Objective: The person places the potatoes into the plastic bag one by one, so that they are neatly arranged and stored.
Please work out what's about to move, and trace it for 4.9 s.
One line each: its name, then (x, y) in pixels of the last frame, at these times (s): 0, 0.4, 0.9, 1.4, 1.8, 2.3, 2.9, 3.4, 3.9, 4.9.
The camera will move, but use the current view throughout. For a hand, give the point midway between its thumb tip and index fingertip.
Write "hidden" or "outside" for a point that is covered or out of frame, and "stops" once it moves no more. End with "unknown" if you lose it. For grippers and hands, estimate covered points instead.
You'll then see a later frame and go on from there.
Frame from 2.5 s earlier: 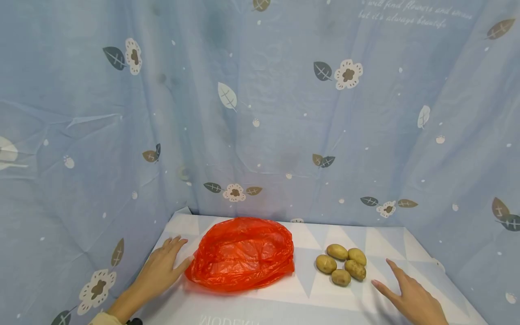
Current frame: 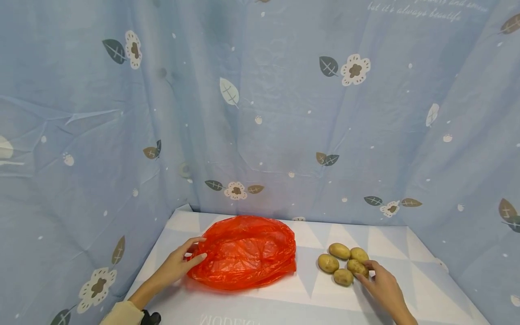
small yellow-brown potato: (357, 268) (357, 269) (358, 270) (358, 270) (361, 269) (364, 264) (358, 256) (346, 251) (334, 248) (313, 245)
right hand: (358, 270) (356, 269) (357, 271) (357, 271) (360, 270) (362, 264) (354, 257) (342, 252) (330, 249) (308, 245)

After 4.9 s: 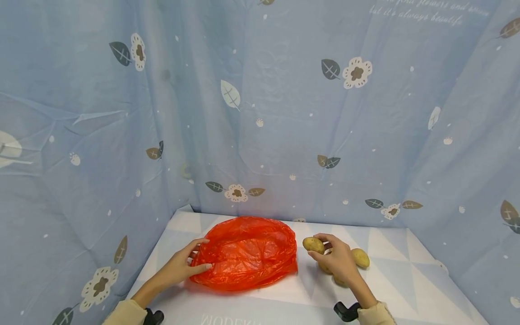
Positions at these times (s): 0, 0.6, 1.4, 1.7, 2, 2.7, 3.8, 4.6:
small yellow-brown potato: (314, 246) (302, 245) (283, 245) (273, 245) (265, 245) (248, 248) (236, 238) (230, 241)
right hand: (309, 246) (297, 247) (277, 246) (268, 246) (260, 247) (242, 251) (231, 241) (225, 243)

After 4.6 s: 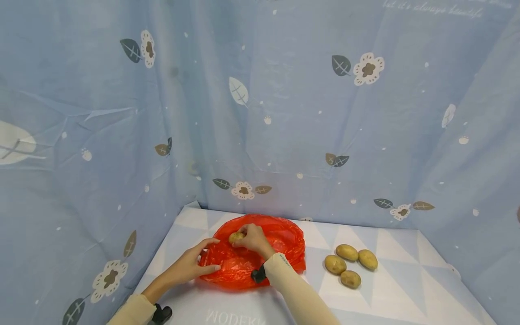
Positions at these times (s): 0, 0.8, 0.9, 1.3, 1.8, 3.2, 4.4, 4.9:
right hand: (232, 240) (233, 238) (235, 235) (247, 230) (272, 228) (336, 251) (349, 276) (346, 279)

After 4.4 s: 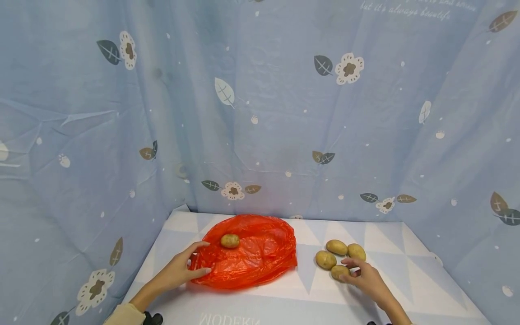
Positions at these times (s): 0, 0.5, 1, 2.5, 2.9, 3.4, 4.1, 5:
small yellow-brown potato: (340, 273) (340, 273) (340, 273) (334, 263) (326, 258) (317, 252) (304, 245) (283, 235)
right hand: (339, 271) (336, 273) (336, 275) (329, 263) (322, 258) (313, 253) (300, 246) (279, 237)

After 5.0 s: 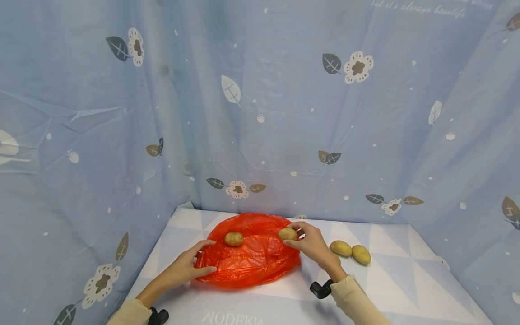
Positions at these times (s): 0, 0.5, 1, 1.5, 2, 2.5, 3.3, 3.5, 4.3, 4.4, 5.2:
small yellow-brown potato: (288, 235) (277, 230) (267, 229) (258, 231) (252, 230) (252, 234) stops
right hand: (283, 237) (272, 232) (262, 231) (253, 233) (247, 232) (248, 235) (247, 238) (248, 236) (268, 224) (272, 224) (304, 229)

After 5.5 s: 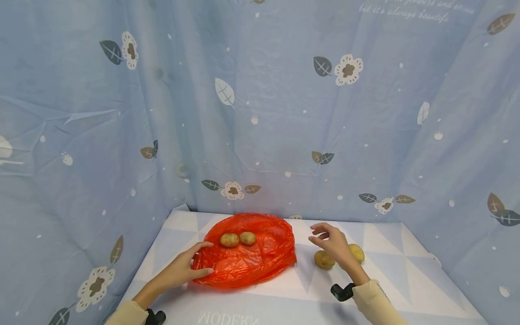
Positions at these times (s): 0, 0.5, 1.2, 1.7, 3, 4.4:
small yellow-brown potato: (324, 260) (324, 260) (324, 260) (324, 259) (324, 259) (321, 247)
right hand: (308, 234) (320, 245) (327, 258) (326, 260) (319, 260) (316, 248)

